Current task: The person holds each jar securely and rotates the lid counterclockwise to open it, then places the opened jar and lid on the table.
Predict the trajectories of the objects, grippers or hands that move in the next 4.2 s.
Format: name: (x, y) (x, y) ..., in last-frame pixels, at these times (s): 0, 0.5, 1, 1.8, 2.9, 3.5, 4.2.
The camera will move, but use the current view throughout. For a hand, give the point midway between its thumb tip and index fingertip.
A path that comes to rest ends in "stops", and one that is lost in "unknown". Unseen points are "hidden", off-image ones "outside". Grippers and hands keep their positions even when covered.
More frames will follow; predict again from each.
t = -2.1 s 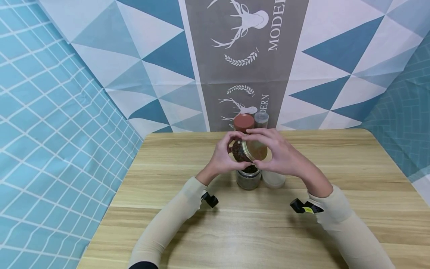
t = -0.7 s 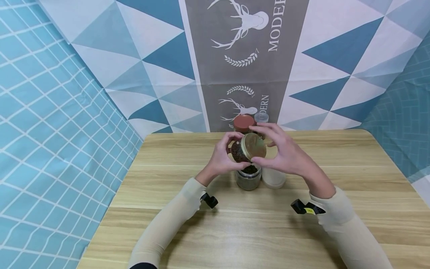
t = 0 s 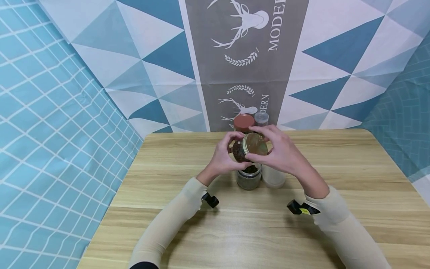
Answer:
gold metal jar lid: (255, 146) (256, 146) (256, 147) (254, 148) (255, 149) (260, 146) (278, 146)
right hand: (245, 143) (244, 145) (245, 146) (247, 153) (246, 149) (251, 146) (268, 147)

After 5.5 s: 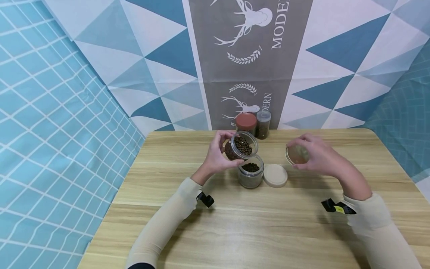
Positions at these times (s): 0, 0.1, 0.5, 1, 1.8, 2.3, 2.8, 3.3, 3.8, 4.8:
short clear jar of coffee beans: (241, 146) (241, 146) (241, 147) (241, 147) (242, 147) (242, 147) (231, 148) (222, 150) (215, 149) (221, 163)
gold metal jar lid: (298, 154) (297, 156) (294, 169) (295, 174) (295, 175) (295, 175) (295, 175) stops
left hand: (234, 149) (233, 149) (234, 149) (234, 149) (234, 149) (234, 149) (223, 151) (214, 152) (206, 152) (212, 166)
right hand: (288, 158) (288, 161) (289, 174) (290, 179) (288, 180) (287, 179) (288, 177) (288, 175) stops

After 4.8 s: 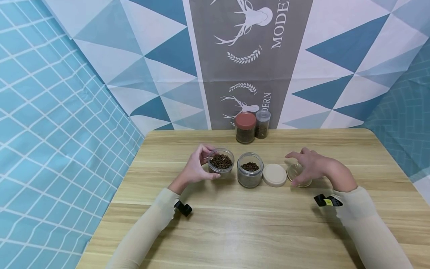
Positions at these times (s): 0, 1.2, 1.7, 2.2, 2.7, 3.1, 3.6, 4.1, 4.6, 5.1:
short clear jar of coffee beans: (221, 163) (223, 172) stops
left hand: (212, 166) (213, 175) (213, 176) (213, 176) (215, 173) stops
right hand: (287, 172) (285, 171) (284, 171) (283, 163) (275, 147) (266, 128) (259, 116) (256, 117) (255, 120) (256, 120)

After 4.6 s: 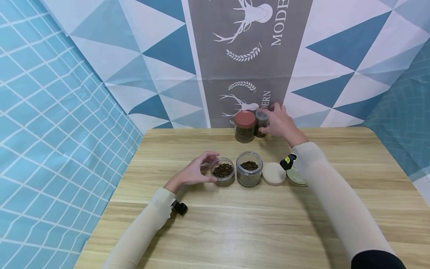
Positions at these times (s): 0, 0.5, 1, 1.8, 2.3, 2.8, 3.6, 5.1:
narrow clear bottle of coffee beans: (261, 127) (262, 129) (263, 131) (262, 125) (265, 121) (266, 121) (265, 118) (250, 138)
translucent plastic bottle cap: (262, 114) (262, 116) (263, 117) (264, 111) (268, 108) (272, 109) (277, 109) (269, 133)
left hand: (214, 168) (214, 168) (213, 168) (214, 168) (214, 168) (213, 164) (212, 151) (216, 145)
right hand: (255, 118) (256, 119) (257, 119) (257, 113) (260, 108) (264, 109) (269, 107) (262, 133)

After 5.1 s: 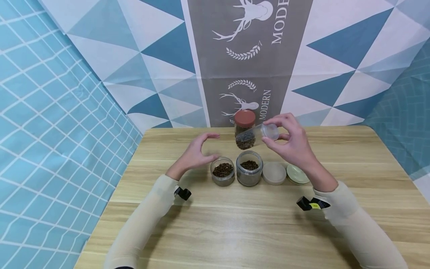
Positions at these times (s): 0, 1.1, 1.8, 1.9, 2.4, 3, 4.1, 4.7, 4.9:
narrow clear bottle of coffee beans: (251, 137) (242, 140) (242, 141) (243, 141) (241, 142) stops
translucent plastic bottle cap: (270, 132) (262, 136) (257, 137) (256, 137) (253, 138) stops
left hand: (216, 145) (241, 138) (248, 140) (247, 141) (246, 143) (243, 144) stops
right hand: (262, 132) (254, 136) (248, 138) (247, 138) (245, 140) (248, 132) (246, 144) (248, 138) (249, 134)

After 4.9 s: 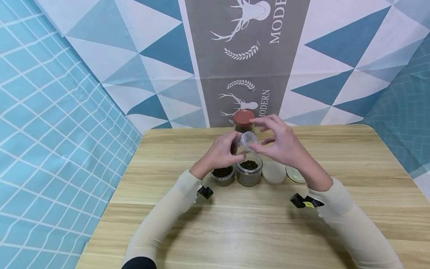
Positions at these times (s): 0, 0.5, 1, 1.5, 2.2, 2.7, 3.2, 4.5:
right hand: (247, 134) (243, 138) (243, 141) (243, 143) (245, 148) (248, 143) (246, 136) (243, 143)

